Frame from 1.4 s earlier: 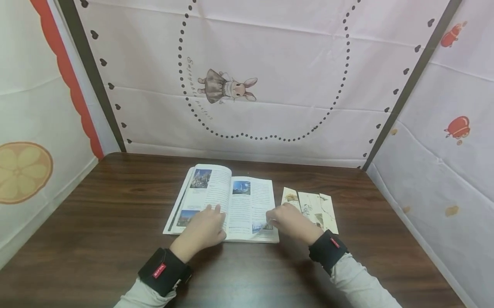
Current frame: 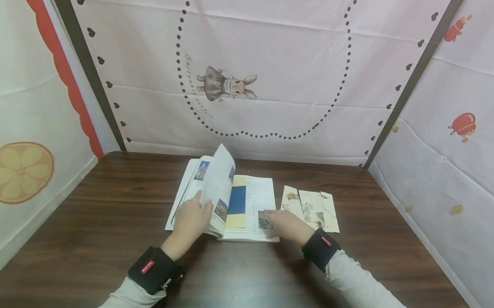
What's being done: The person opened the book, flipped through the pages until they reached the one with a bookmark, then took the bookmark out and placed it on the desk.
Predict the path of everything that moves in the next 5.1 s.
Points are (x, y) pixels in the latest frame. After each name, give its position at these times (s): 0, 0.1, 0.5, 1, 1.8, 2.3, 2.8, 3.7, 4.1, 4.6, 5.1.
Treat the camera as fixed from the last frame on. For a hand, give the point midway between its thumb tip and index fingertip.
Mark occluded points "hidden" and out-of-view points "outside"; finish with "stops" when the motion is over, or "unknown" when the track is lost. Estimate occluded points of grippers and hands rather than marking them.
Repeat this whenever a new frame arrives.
blue and yellow bookmark: (238, 200) (238, 200) (238, 200) (237, 200) (275, 199) (336, 212) (333, 214) stops
left hand: (198, 200) (192, 200) (201, 198) (214, 214) (215, 215) (217, 212) (217, 214) (216, 213) (214, 218) (216, 217) (224, 220)
right hand: (253, 225) (252, 225) (250, 226) (237, 207) (277, 207) (337, 222) (321, 217) (252, 226) (252, 227) (255, 222) (241, 204)

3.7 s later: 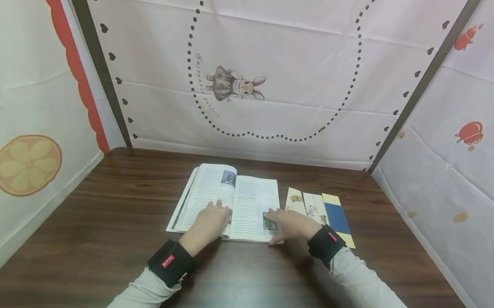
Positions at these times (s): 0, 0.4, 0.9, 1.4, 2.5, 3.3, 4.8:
left hand: (221, 213) (219, 217) (221, 216) (229, 220) (195, 187) (214, 217) (223, 216)
right hand: (257, 227) (256, 228) (260, 223) (247, 204) (258, 230) (260, 230) (247, 196)

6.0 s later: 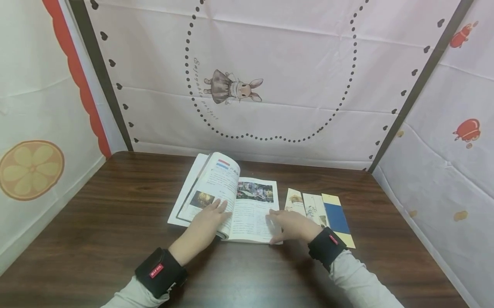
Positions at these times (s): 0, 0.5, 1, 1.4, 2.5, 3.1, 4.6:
left hand: (216, 215) (214, 215) (219, 219) (225, 223) (205, 196) (216, 219) (223, 216)
right hand: (258, 227) (261, 229) (252, 215) (243, 211) (259, 230) (259, 231) (244, 201)

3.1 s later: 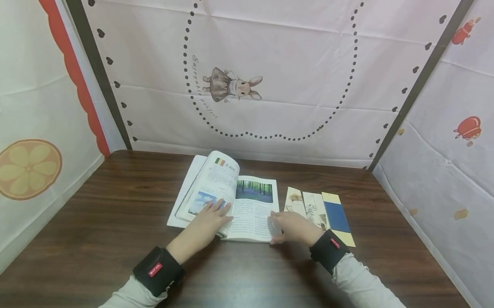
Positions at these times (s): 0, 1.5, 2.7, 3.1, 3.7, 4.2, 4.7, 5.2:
left hand: (215, 218) (222, 216) (209, 203) (215, 212) (227, 221) (224, 218) (213, 203) (198, 195)
right hand: (259, 230) (243, 200) (257, 227) (261, 227) (251, 206) (245, 200) (257, 219) (259, 224)

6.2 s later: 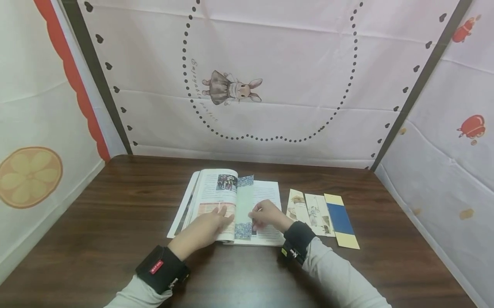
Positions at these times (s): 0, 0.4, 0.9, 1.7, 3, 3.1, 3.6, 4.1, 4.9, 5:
pale green bookmark with blue patterned ends: (245, 206) (251, 206) (299, 201) (337, 219) stops
left hand: (220, 220) (225, 225) (224, 230) (221, 229) (222, 232) (224, 232) (237, 230) (225, 219) (212, 209) unknown
right hand: (240, 216) (250, 215) (299, 206) (340, 229) (270, 232) (270, 229) (252, 210) (254, 204) (261, 233) (261, 234)

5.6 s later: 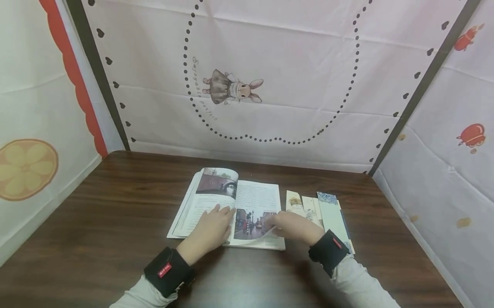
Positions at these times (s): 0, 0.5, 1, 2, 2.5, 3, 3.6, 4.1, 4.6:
left hand: (223, 217) (231, 225) (220, 210) unknown
right hand: (259, 231) (246, 213) (247, 211) (257, 234) (260, 221) (243, 206) (250, 203) (261, 234) (261, 234)

